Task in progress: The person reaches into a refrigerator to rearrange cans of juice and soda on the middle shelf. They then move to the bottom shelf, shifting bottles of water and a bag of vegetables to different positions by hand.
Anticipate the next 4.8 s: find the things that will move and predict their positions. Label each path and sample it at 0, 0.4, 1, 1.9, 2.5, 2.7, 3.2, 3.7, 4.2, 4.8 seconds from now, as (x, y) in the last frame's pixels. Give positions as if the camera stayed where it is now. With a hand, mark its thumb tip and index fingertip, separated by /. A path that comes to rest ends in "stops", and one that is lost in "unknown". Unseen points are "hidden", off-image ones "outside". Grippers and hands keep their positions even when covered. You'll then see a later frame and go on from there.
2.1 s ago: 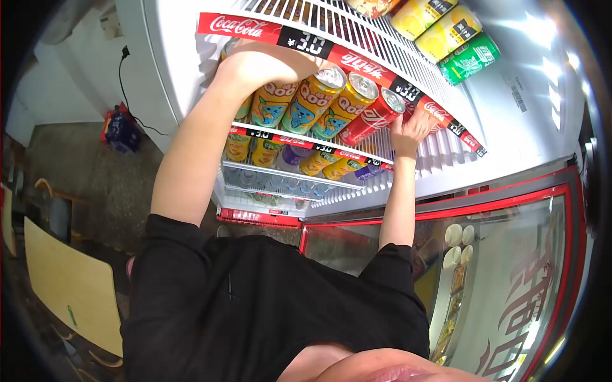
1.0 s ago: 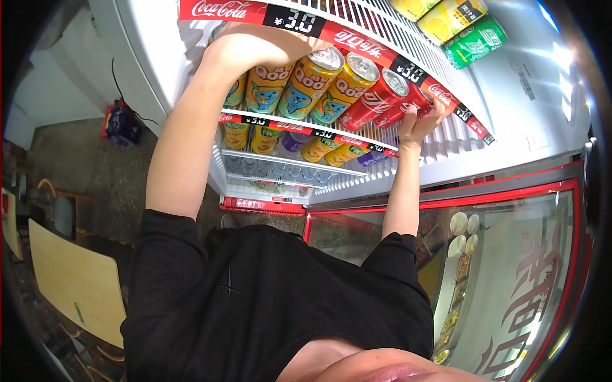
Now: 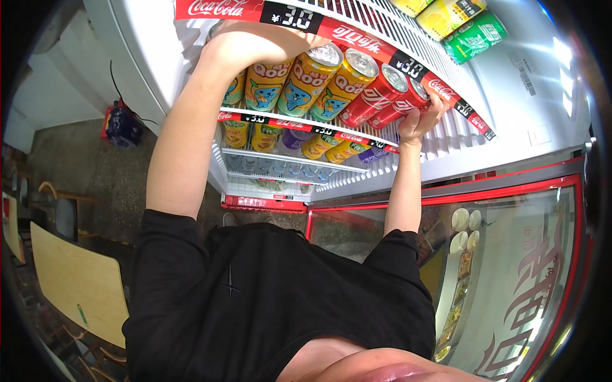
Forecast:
right hand: (413, 109)/(428, 86) (412, 111)/(427, 90) (427, 88)/(440, 80) (426, 94)/(431, 81) (418, 89)/(424, 83) (412, 89)/(424, 81) (412, 89)/(421, 83) (412, 90)/(417, 86) (436, 95)/(443, 88) (433, 93)/(445, 87)

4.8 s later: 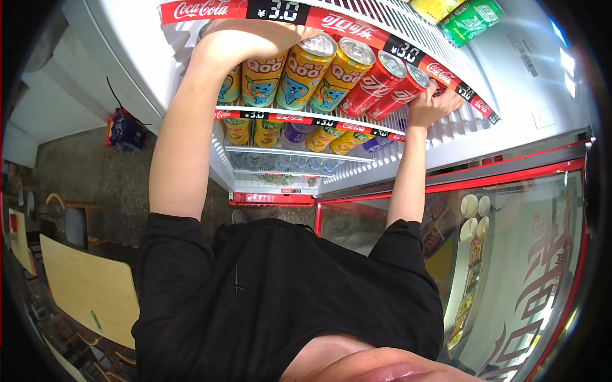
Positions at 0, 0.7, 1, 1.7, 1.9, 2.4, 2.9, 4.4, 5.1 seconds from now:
red Coca-Cola can: (438, 92) (439, 92) (439, 93) (422, 99) (422, 98) (418, 100) (417, 100) (417, 100) (418, 108)
left hand: (287, 24)/(272, 25) (285, 25)/(270, 27) (284, 24)/(269, 28) (284, 25)/(267, 29) (283, 25)/(267, 30) (282, 27)/(266, 32) (282, 28)/(265, 34) (280, 27)/(263, 36) (285, 35)/(268, 45)
right hand: (433, 78)/(445, 72) (435, 76)/(452, 73) (438, 80)/(452, 77) (446, 90)/(446, 78) (449, 92)/(445, 81) (448, 90)/(443, 80) (447, 89)/(443, 79) (449, 87)/(441, 79) (450, 96)/(439, 85)

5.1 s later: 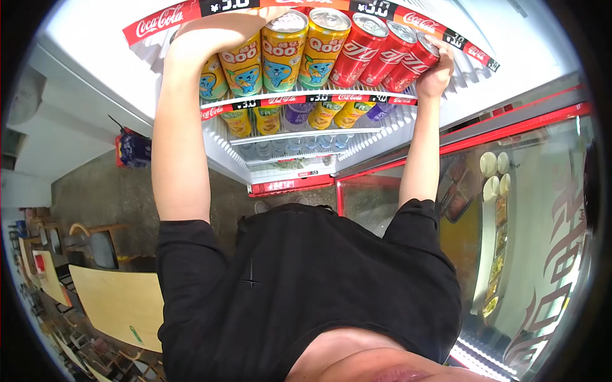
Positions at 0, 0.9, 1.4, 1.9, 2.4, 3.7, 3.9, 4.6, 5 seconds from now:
red Coca-Cola can: (411, 66) (426, 71) (392, 83) stops
left hand: (255, 22)/(243, 35) (236, 10)/(223, 21) (253, 31)/(236, 12) (250, 46)/(241, 15) (249, 37)/(225, 26) (272, 173)/(262, 149) (273, 151)/(254, 122) (281, 106)/(257, 105) (278, 100)/(257, 88)
right hand: (443, 49)/(428, 39) (427, 55)/(414, 60) (421, 55)/(409, 53) (423, 65)/(411, 55) (427, 67)/(417, 63) (428, 66)/(422, 63) stops

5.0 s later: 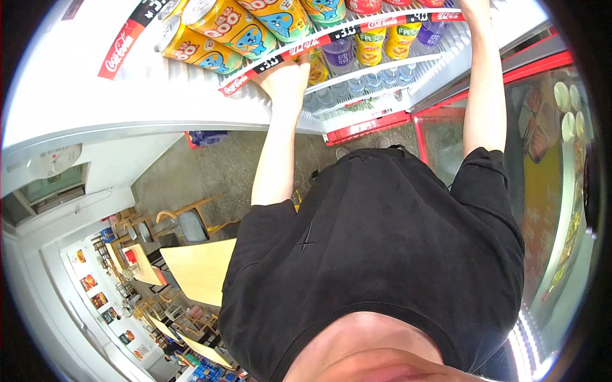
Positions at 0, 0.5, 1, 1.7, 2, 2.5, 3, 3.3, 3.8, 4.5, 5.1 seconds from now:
left hand: (307, 46)/(281, 42) (310, 43)/(285, 45) (307, 45)/(281, 34) (306, 44)/(278, 33) (305, 44)/(276, 32) (305, 45)/(277, 33) (303, 45)/(277, 33) (304, 43)/(278, 35) (304, 42)/(272, 32) (305, 44)/(277, 35) (305, 46)/(280, 37)
right hand: outside outside outside (434, 36)/(454, 29) (435, 26)/(460, 18) (426, 4)/outside (413, 5)/outside (410, 5)/outside outside (421, 20)/(429, 9) (388, 32)/(415, 5)

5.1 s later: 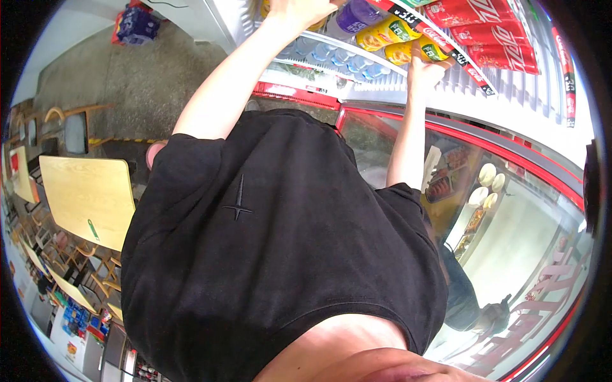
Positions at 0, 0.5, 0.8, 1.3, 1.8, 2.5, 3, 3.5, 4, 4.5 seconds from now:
yellow juice bottle: (418, 52) (430, 61) (433, 61) (440, 67) stops
purple drink bottle: (354, 18) (354, 18) (354, 18) (354, 18) (354, 18) (354, 18) (356, 20) (375, 24) stops
yellow juice bottle: hidden hidden hidden hidden hidden hidden outside (293, 0) outside (305, 5)
left hand: outside outside (334, 8)/outside outside outside outside (357, 3)/outside (308, 14)/outside (297, 19)/outside (311, 23)/(296, 7)
right hand: (413, 40)/(453, 46) (427, 49)/(460, 59) (427, 53)/(465, 67) (381, 43)/(418, 43) (377, 23)/(408, 21) (380, 27)/(399, 28) (343, 28)/(375, 19) (361, 27)/(390, 23) stops

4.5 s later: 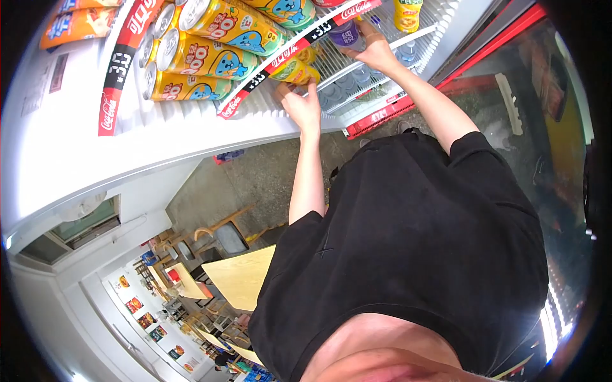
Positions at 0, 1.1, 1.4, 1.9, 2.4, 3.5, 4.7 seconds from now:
yellow juice bottle: (295, 73) (325, 53) stops
yellow juice bottle: (306, 54) hidden hidden (292, 62) (291, 74) (278, 82) (280, 83)
left hand: (312, 80)/(292, 80) (304, 50)/(291, 43) (304, 49)/(296, 42) (310, 57)/(285, 52) (309, 79)/(280, 72) (300, 83)/(271, 86) (301, 83)/(270, 87)

